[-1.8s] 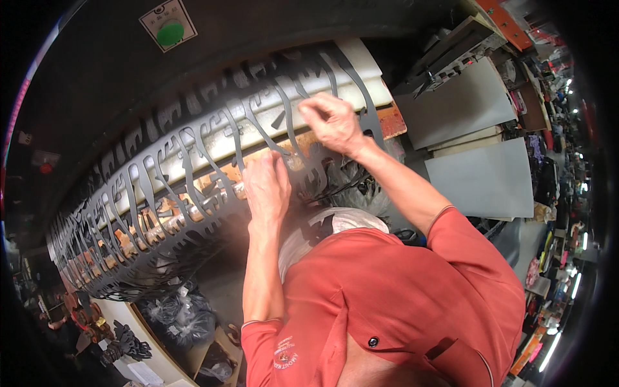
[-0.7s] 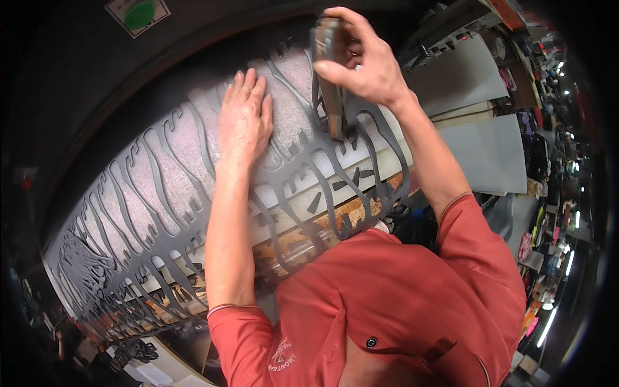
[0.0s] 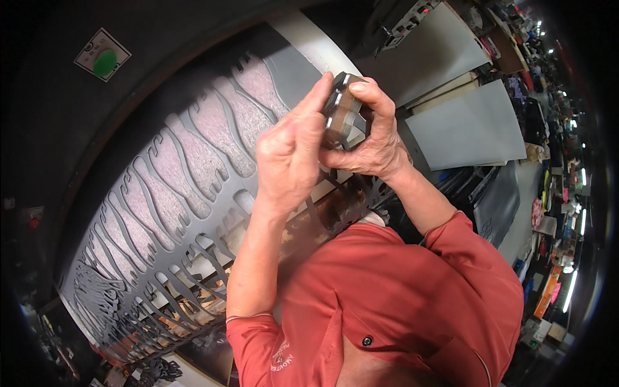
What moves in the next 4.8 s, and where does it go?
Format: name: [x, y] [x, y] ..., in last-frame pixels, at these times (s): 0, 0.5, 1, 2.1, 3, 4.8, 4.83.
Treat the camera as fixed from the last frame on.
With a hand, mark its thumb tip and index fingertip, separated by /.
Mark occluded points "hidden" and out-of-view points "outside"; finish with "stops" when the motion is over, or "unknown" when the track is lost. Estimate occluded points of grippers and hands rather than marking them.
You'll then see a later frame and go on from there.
sole-shaped cutting die: [343, 111] [340, 128] [347, 124] [296, 77] [301, 82] hidden hidden
gray slotted rubber cutout: [331, 104] [285, 111] [232, 120] [142, 206] stops
large gray perforated rubber sheet: [198, 232] [198, 232] [198, 232] [198, 232] [198, 232] [237, 312] [237, 311]
left hand: [325, 115]/[326, 83] [247, 108]/[265, 107] [213, 118]/[202, 112] [161, 157]/[143, 149] [281, 248]/[279, 250] [293, 225]/[290, 225] [293, 226]/[291, 226]
right hand: [312, 150]/[348, 89] [315, 162]/[347, 106] [335, 161]/[374, 69] [299, 118]/[305, 73] [303, 116]/[323, 79] [298, 204]/[299, 199] [302, 201]/[302, 196]

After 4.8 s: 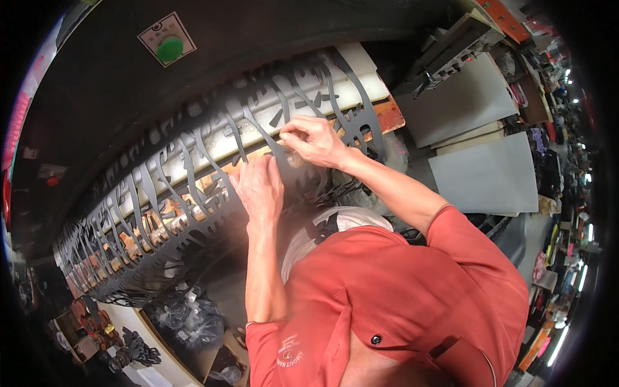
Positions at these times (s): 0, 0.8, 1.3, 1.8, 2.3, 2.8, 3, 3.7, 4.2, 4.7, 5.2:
sole-shaped cutting die: hidden [300, 43] [337, 13] [282, 54] [279, 69] [256, 75] stops
gray slotted rubber cutout: [151, 103] [151, 103] [151, 103] [151, 103] [151, 103] [151, 103] [148, 114] [143, 95] [150, 79] [102, 179] [89, 271]
gray slotted rubber cutout: hidden hidden [334, 17] [278, 59] [190, 89] [161, 124] [154, 114] [150, 85] [157, 71] [111, 165] [96, 256]
large gray perforated rubber sheet: [184, 203] [149, 164] stops
left hand: [272, 160]/[270, 160] [291, 90]/[293, 75] [299, 96]/[299, 79] [294, 69]/[276, 47] [147, 99]/[163, 95] [125, 120]/[129, 123] [133, 111]/[132, 115] [164, 161]/[162, 159] [174, 159]/[172, 156] [123, 231]/[120, 221] [98, 260]/[99, 249]
right hand: [285, 134]/[286, 131] [294, 61]/[292, 41] outside/[329, 2] [297, 47]/[285, 48] [295, 67]/[282, 63] [207, 99]/[201, 77] [167, 122]/[163, 99] [170, 94]/[168, 76] [176, 81]/[177, 65] [136, 122]/[137, 107] [119, 258]/[103, 249]

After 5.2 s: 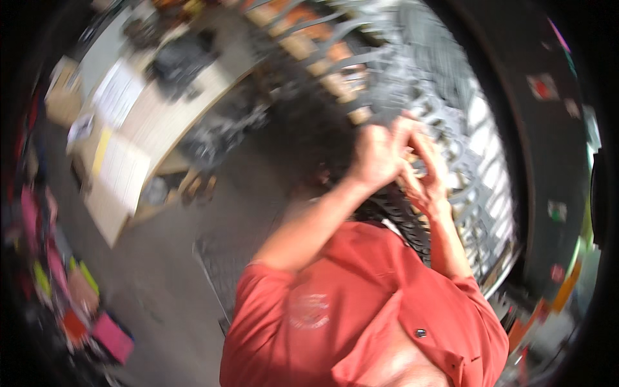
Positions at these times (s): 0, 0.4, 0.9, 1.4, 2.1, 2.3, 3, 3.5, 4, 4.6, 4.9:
gray slotted rubber cutout: [389, 97] outside [423, 19] hidden hidden hidden hidden hidden hidden hidden hidden
gray slotted rubber cutout: [389, 97] outside [413, 22] hidden hidden hidden hidden hidden hidden hidden hidden
stack of gray rubber cutouts: [432, 58] [432, 58] [428, 47] [425, 30] [410, 32] [428, 35] [187, 59] [171, 73] [180, 68] [182, 66] [182, 60]
left hand: [406, 125]/[413, 120] [378, 8]/[359, 19] [417, 44]/[395, 15] [439, 42]/[427, 30] [417, 48]/[414, 43] [436, 50]/[438, 40] [199, 61]/[188, 61] [169, 68]/[152, 80] [184, 61]/[150, 78] [175, 64]/[145, 73] [192, 21]/[183, 15]
right hand: [400, 157]/[412, 128] [453, 93]/[474, 92] [427, 59]/[447, 60] [425, 50]/[442, 47] [437, 50]/[445, 55] [443, 53]/[434, 47] [399, 61]/[393, 53] [302, 41]/[299, 34] [208, 45]/[230, 39] [188, 59]/[192, 57] [250, 33]/[252, 28]

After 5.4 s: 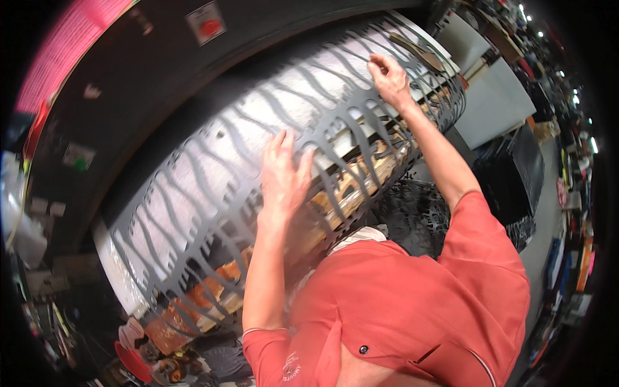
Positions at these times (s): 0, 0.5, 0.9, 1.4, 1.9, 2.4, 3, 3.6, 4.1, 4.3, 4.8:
sole-shaped cutting die: [418, 52] [401, 45] [402, 39] [335, 50] [304, 84] [304, 84] [304, 83] [321, 78] [328, 74] [330, 71] [323, 64]
large gray perforated rubber sheet: [309, 140] [306, 142] [304, 152] [301, 186] [300, 193] [303, 191] [291, 200] [285, 196] [283, 189] [272, 190] [238, 218]
left hand: [307, 154]/[289, 134] [334, 135]/[332, 115] [338, 134]/[335, 116] [355, 157]/[352, 140] [224, 145]/[218, 140] [224, 152]/[218, 148] [331, 158]/[321, 153] [351, 155]/[348, 157] [355, 150]/[350, 154] [359, 152]/[352, 150] [296, 261]/[290, 257]
right hand: [367, 64]/[369, 56] [401, 51]/[410, 43] [406, 46]/[411, 39] [345, 60]/[338, 42] [315, 90]/[311, 74] [314, 90]/[310, 73] [314, 86]/[310, 69] [332, 78]/[325, 66] [336, 76]/[332, 63] [335, 73]/[332, 60] [319, 59]/[314, 51]

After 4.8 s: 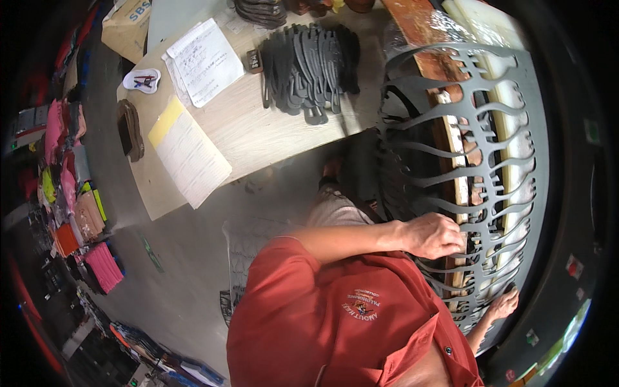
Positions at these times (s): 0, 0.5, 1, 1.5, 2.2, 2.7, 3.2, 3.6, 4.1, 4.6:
sole-shaped cutting die: [509, 291] [514, 179] hidden hidden hidden hidden hidden hidden hidden hidden
left hand: [455, 253]/[457, 247] [399, 206]/[391, 205] [267, 134]/[262, 124] [243, 118]/[230, 104] [245, 115]/[228, 99] stops
right hand: [512, 289]/[516, 288] [515, 178]/[525, 169] [528, 182]/[535, 176] [542, 181]/[554, 185] [539, 185]/[560, 185] [532, 182]/[557, 178] [528, 185]/[556, 178] [525, 187]/[555, 179] stops

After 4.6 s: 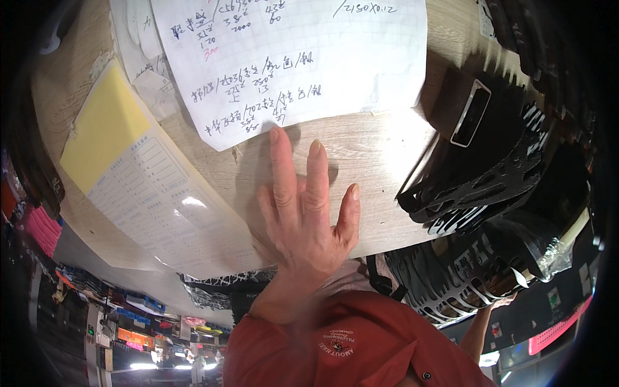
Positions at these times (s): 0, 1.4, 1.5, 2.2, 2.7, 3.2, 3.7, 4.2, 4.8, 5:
left hand: [350, 184]/[314, 139] [350, 181]/[314, 141] [350, 181]/[315, 141] [345, 183]/[321, 148] [343, 182]/[326, 151] [342, 182]/[327, 153] [342, 183]/[328, 154] [336, 179]/[329, 152] [334, 180]/[330, 154] [340, 194]/[339, 170]

